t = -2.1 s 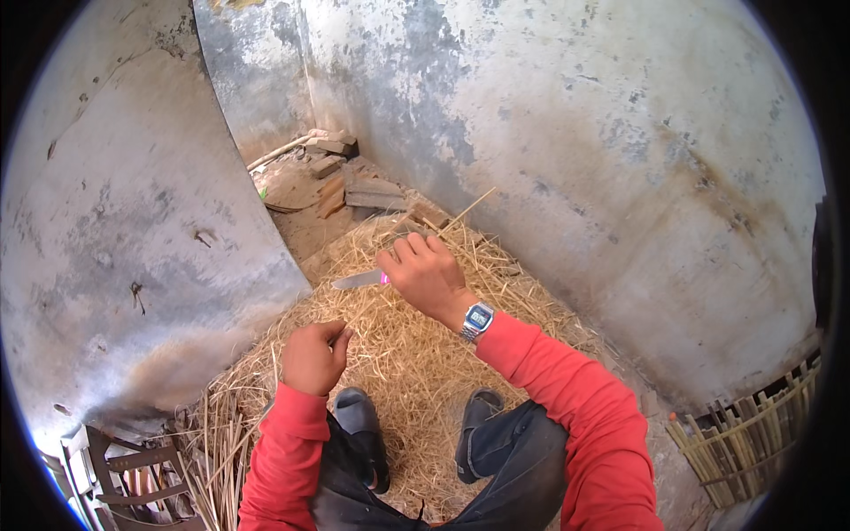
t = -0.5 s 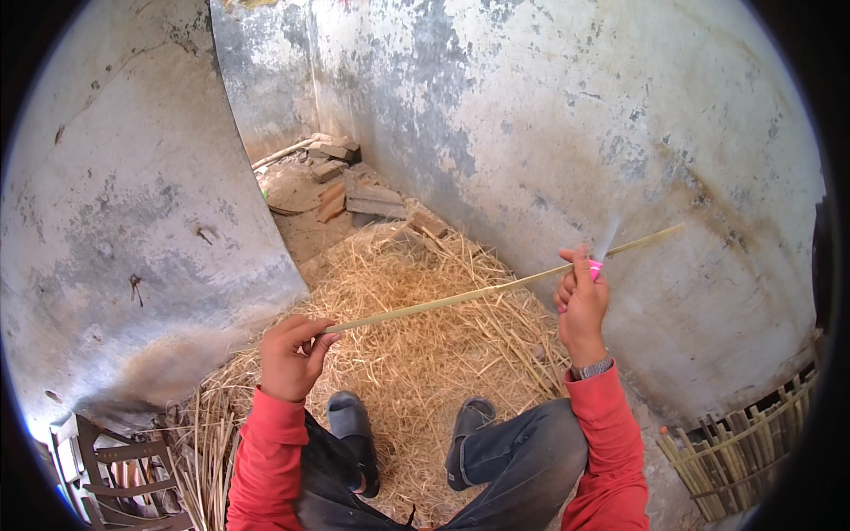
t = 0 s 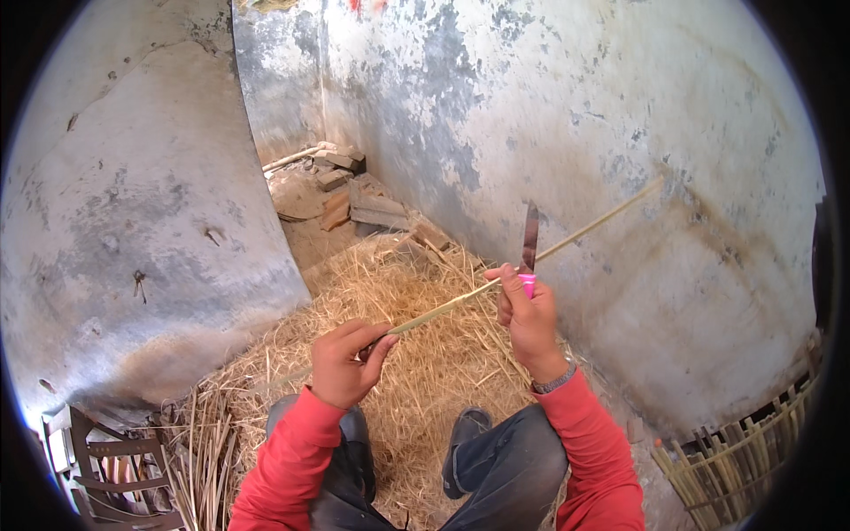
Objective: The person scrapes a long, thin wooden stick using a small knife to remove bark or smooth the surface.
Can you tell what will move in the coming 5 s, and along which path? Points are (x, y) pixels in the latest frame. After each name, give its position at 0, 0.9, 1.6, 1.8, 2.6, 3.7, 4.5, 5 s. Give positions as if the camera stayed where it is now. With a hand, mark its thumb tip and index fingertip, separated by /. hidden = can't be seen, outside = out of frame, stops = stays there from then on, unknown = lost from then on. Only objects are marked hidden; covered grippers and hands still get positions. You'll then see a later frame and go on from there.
long thin wooden stick: (458, 300) (424, 239) (380, 248) (386, 250) (390, 262) (374, 263) (381, 259) (390, 269)
small knife with pink handle: (529, 263) (442, 272) (463, 299) (434, 287) (439, 313) (457, 306) (426, 384) (405, 385)
left hand: (393, 340)/(391, 331) (377, 273)/(373, 245) (379, 249)/(385, 244) (385, 280)/(389, 275) (391, 294)/(393, 289) (377, 297)/(381, 292) (376, 308)/(387, 307) (380, 300)/(390, 297)
right hand: (507, 267)/(487, 280) (418, 282)/(407, 277) (457, 308)/(454, 316) (433, 297)/(429, 315) (438, 324)/(431, 334) (447, 325)/(435, 351) (418, 382)/(420, 392) (411, 382)/(407, 389)

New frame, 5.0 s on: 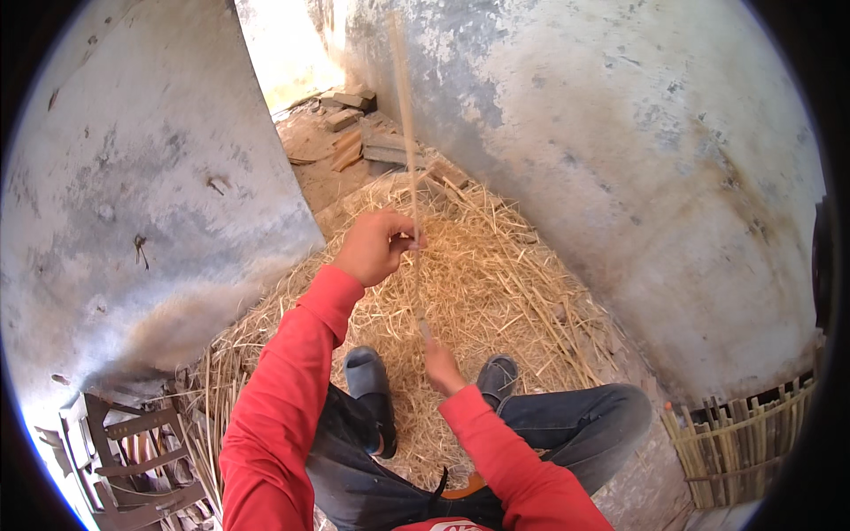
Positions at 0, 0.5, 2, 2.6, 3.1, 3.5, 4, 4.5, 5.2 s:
long thin wooden stick: (414, 210) (390, 209) (367, 272) (412, 402) (500, 410) (510, 391) (504, 381) (417, 332) (431, 299)
small knife with pink handle: (428, 335) (452, 283) (480, 315) (621, 317) (608, 333) (592, 331) (589, 329) (518, 307) (555, 231)
left hand: (403, 244)/(415, 240) (397, 239)/(399, 231) (335, 272)/(344, 266) (370, 486)/(382, 471) (421, 461)/(419, 435) (457, 452)/(459, 422) (450, 445)/(457, 424) (405, 358)/(429, 345) (393, 358)/(414, 359)
right hand: (435, 332)/(430, 339) (437, 298)/(434, 302) (458, 305)/(459, 315) (582, 312)/(593, 324) (567, 348)/(575, 354) (549, 349)/(558, 353) (549, 344)/(548, 349) (526, 325)/(526, 338) (546, 228)/(550, 244)

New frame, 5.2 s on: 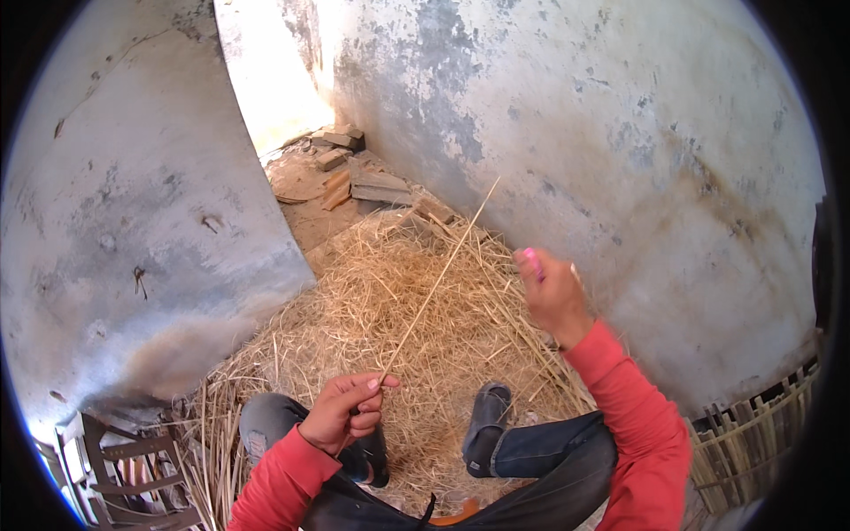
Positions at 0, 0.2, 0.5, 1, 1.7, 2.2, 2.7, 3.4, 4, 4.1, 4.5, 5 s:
long thin wooden stick: (412, 327) (416, 329) (443, 330) (428, 319) (442, 348) (416, 348) (405, 364) (419, 361) (405, 359) (407, 362) (399, 358) (419, 371)
small knife with pink handle: (531, 258) (443, 344) (562, 205) (438, 329) (519, 239) (435, 333) (468, 279) (443, 342) (447, 320) (494, 261) (489, 260) (550, 228)
left hand: (375, 382)/(396, 384) (379, 381)/(400, 384) (382, 392)/(405, 399) (377, 387)/(400, 394) (388, 407)/(412, 419) (396, 380)/(410, 357) (385, 392)/(403, 373) (391, 400)/(406, 380) (379, 398)/(396, 380) (380, 396)/(398, 381) (373, 395)/(396, 381) (394, 402)/(410, 387)
right hand: (520, 255)/(528, 270) (456, 335)/(475, 331) (554, 214)/(558, 236) (449, 329)/(464, 322) (498, 254)/(502, 271) (436, 348)/(454, 340) (479, 274)/(492, 287) (444, 345)/(463, 344) (450, 323)/(473, 329) (477, 283)/(494, 295) (487, 269)/(501, 285) (518, 241)/(530, 252)

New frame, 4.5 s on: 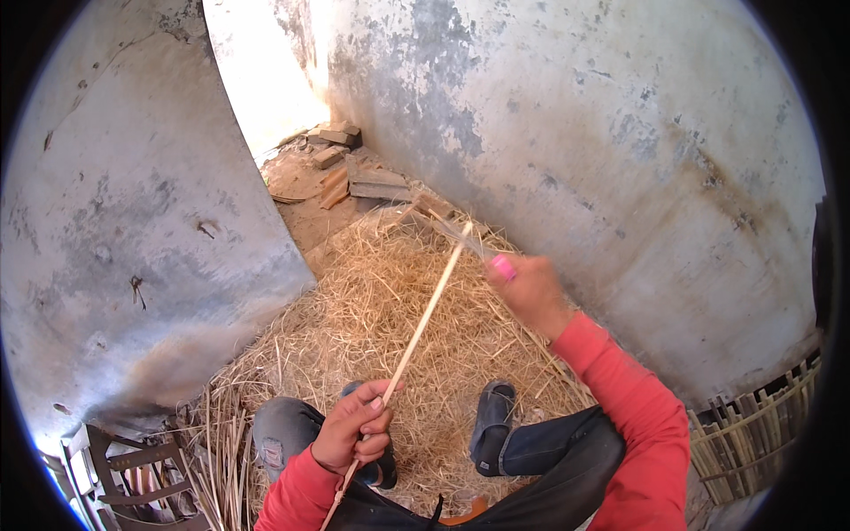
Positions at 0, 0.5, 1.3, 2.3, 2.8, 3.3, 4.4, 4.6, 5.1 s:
long thin wooden stick: (402, 365) (423, 377) (427, 374) (439, 371) (455, 377) (436, 374) (426, 370) (408, 360) (405, 429)
small knife with pink handle: (491, 260) (554, 226) (586, 225) (549, 230) (562, 216) (563, 224) (506, 243) (443, 290) (404, 455)
left hand: (378, 404)/(401, 388) (399, 410)/(414, 393) (400, 410)/(414, 390) (408, 414)/(422, 398) (418, 429)/(434, 408) (411, 413)/(430, 407) (403, 405)/(425, 399) (390, 399)/(413, 388) (386, 473)/(416, 451)
right hand: (489, 270)/(504, 286) (521, 241)/(533, 252) (562, 235)/(562, 236) (519, 253)/(539, 266) (536, 245)/(559, 249) (556, 223)/(545, 247) (497, 253)/(503, 264) (446, 296)/(454, 297) (417, 457)/(442, 443)

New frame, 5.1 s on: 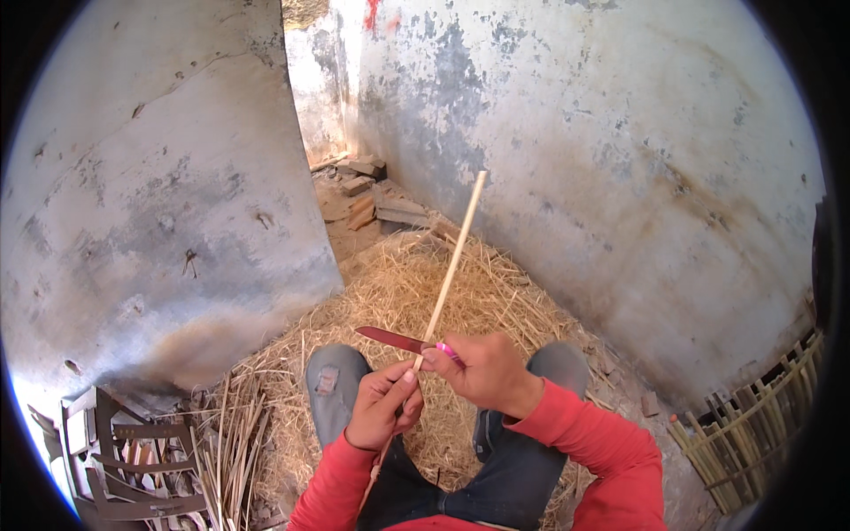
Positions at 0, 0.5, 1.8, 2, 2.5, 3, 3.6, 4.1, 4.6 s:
long thin wooden stick: (428, 339) (463, 407) (429, 399) (419, 399) (416, 408) (415, 406) (419, 398) (418, 405) (437, 386)
small knife with pink handle: (428, 348) (506, 363) (499, 362) (477, 357) (448, 383) (443, 390) (449, 376) (469, 362) (473, 367)
left hand: (411, 374)/(434, 363) (434, 454)/(456, 431) (379, 447)/(382, 457) (383, 439)/(386, 452) (384, 436)/(388, 451) (395, 423)/(397, 439) (408, 408)/(408, 423) (368, 457)/(364, 451) (389, 435)/(390, 435)
right hand: (437, 342)/(455, 345) (467, 400)/(481, 399) (493, 367)/(497, 382) (479, 360)/(484, 373) (456, 379)/(464, 387) (449, 388)/(456, 393) (450, 380)/(456, 392) (467, 365)/(471, 377) (469, 372)/(473, 384)

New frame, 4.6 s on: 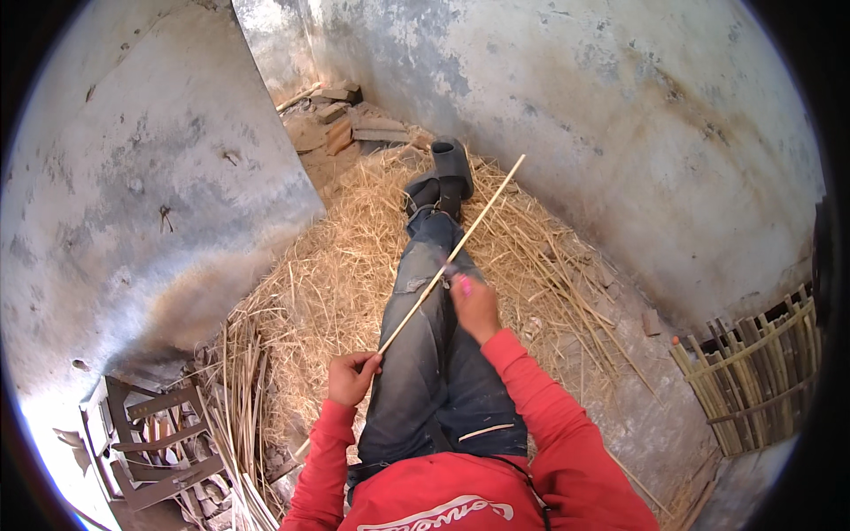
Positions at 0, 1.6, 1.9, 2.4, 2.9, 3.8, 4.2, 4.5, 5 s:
long thin wooden stick: (421, 300) (422, 294) (421, 295) (425, 302) (423, 303) (406, 321) (416, 310) (420, 308) (422, 306)
small knife with pink handle: (457, 276) (433, 287) (443, 292) (428, 298) (481, 250) (450, 272) (470, 262) (493, 253) (501, 239)
left hand: (376, 358)/(378, 358) (379, 356)/(381, 358) (379, 355)/(382, 360) (382, 354)/(381, 354) (373, 363)/(376, 368) (358, 379)/(358, 382) (367, 367)/(368, 372) (370, 367)/(370, 374) (374, 363)/(374, 366)
right hand: (453, 282)/(459, 295) (438, 284)/(445, 297) (442, 282)/(453, 306) (429, 302)/(436, 306) (466, 256)/(473, 256) (452, 276)/(460, 286) (464, 269)/(471, 279) (484, 256)/(487, 270) (490, 245)/(491, 255)

